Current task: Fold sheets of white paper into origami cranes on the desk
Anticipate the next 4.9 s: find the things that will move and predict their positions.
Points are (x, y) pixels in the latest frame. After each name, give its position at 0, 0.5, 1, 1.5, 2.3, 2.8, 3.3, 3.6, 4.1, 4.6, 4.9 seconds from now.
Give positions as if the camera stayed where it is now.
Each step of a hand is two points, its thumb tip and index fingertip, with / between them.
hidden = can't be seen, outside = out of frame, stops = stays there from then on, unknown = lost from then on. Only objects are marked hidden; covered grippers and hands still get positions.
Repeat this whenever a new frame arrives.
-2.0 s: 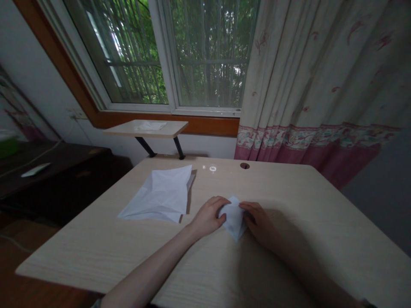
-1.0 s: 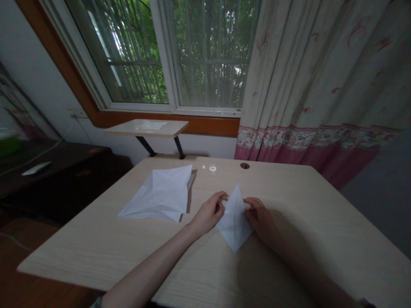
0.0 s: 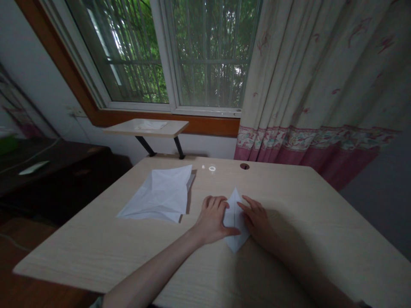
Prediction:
folded white origami paper: (235, 219) (235, 219) (233, 212) (231, 209) (233, 207) (233, 209) (233, 214) stops
left hand: (239, 235)/(231, 209) (233, 230)/(232, 208) (222, 212)/(229, 206) (221, 213)/(232, 210) (229, 217)/(231, 216) (230, 213)/(232, 214) (231, 216)/(230, 218) (230, 217)/(230, 216) (232, 216)/(231, 214) (230, 217)/(234, 215) (231, 218)/(236, 219)
right hand: (247, 215)/(237, 204) (247, 215)/(236, 207) (246, 215)/(239, 206) (245, 220)/(235, 211) (246, 220)/(236, 216) (245, 217)/(240, 218) (244, 216)/(242, 219) (245, 215)/(242, 215) (247, 213)/(244, 215) (254, 217)/(244, 216) (255, 217)/(242, 213)

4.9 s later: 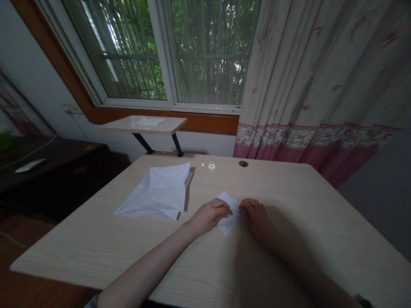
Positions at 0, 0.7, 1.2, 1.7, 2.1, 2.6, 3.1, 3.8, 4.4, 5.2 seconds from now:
left hand: (230, 215)/(234, 216) (226, 212)/(232, 213) (217, 208)/(226, 209) (229, 219)/(226, 209) (227, 218)/(231, 210) (221, 209)/(230, 208) (214, 210)/(231, 211) (229, 216)/(234, 208) (231, 218)/(235, 211) (231, 220)/(232, 211)
right hand: (253, 214)/(240, 210) (248, 215)/(235, 206) (244, 216)/(236, 213) (246, 217)/(237, 219) (248, 214)/(238, 211) (247, 213)/(237, 208) (244, 216)/(235, 213) (243, 213)/(241, 215) (240, 214)/(239, 217) (246, 212)/(240, 213)

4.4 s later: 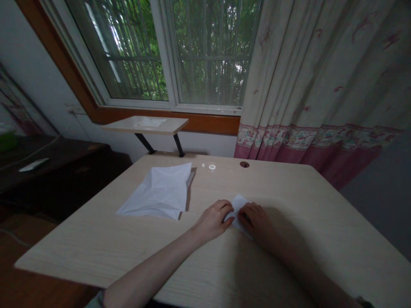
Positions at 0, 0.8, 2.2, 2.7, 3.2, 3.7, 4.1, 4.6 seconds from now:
left hand: (232, 218)/(236, 212) (232, 221)/(233, 212) (230, 222)/(234, 214) (229, 220)/(233, 215) (230, 214)/(230, 214) (226, 221)/(233, 213) (228, 214)/(234, 213) (227, 209)/(232, 208)
right hand: (241, 215)/(241, 218) (247, 212)/(241, 214) (246, 222)/(232, 214) (241, 222)/(231, 214) (241, 227)/(234, 212) (243, 219)/(234, 213) (244, 218)/(235, 213) (257, 213)/(247, 200)

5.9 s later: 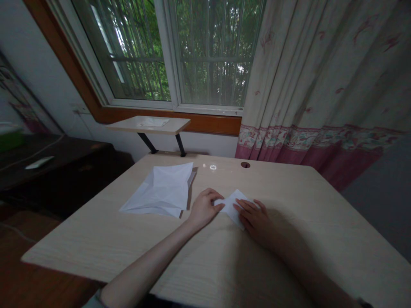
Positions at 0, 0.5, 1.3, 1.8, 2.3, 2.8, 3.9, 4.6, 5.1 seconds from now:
left hand: (222, 204)/(224, 199) (222, 211)/(227, 205) (221, 204)/(228, 202) (220, 212)/(232, 205) (219, 214)/(233, 206) (218, 212)/(232, 205) (233, 216)/(231, 215) (237, 235)/(236, 200) (236, 236)/(237, 209)
right hand: (244, 216)/(234, 208) (244, 216)/(235, 207) (241, 225)/(233, 218) (239, 225)/(232, 209) (239, 237)/(234, 209) (241, 234)/(235, 210) (243, 226)/(237, 210) (246, 219)/(238, 208) (251, 211)/(246, 204)

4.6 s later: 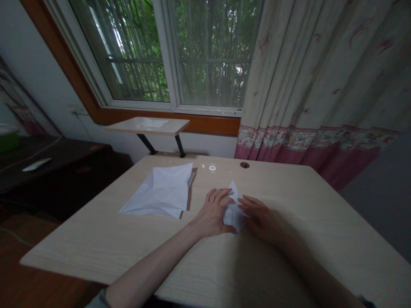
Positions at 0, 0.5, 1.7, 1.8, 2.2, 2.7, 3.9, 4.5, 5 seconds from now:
left hand: (237, 235)/(235, 200) (235, 236)/(237, 209) (236, 235)/(235, 196) (235, 235)/(235, 196) (236, 235)/(235, 197) (233, 223)/(235, 196) (231, 218)/(235, 195) (236, 216)/(234, 198) (236, 218)/(234, 193)
right hand: (246, 219)/(238, 208) (250, 211)/(246, 204) (251, 208)/(241, 198) (250, 206)/(244, 194) (248, 207)/(247, 194) (248, 206)/(247, 198) (253, 205)/(248, 198) (246, 206)/(245, 197) (246, 205)/(245, 197)

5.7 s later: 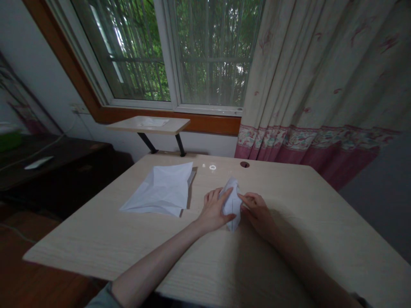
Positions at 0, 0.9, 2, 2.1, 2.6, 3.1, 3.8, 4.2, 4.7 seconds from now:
folded white origami paper: (233, 204) (233, 202) (233, 208) (233, 208) (233, 210) stops
left hand: (234, 217)/(232, 189) (227, 205)/(224, 192) (225, 203)/(225, 197) (224, 204)/(225, 193) (225, 205)/(227, 198) (224, 202)/(229, 205) (228, 208)/(234, 205) (230, 210)/(235, 205) (234, 227)/(234, 204)
right hand: (244, 207)/(236, 195) (242, 210)/(235, 197) (243, 210)/(237, 195) (243, 210)/(238, 193) (243, 208)/(240, 194) (250, 212)/(239, 206) (241, 214)/(233, 208) stops

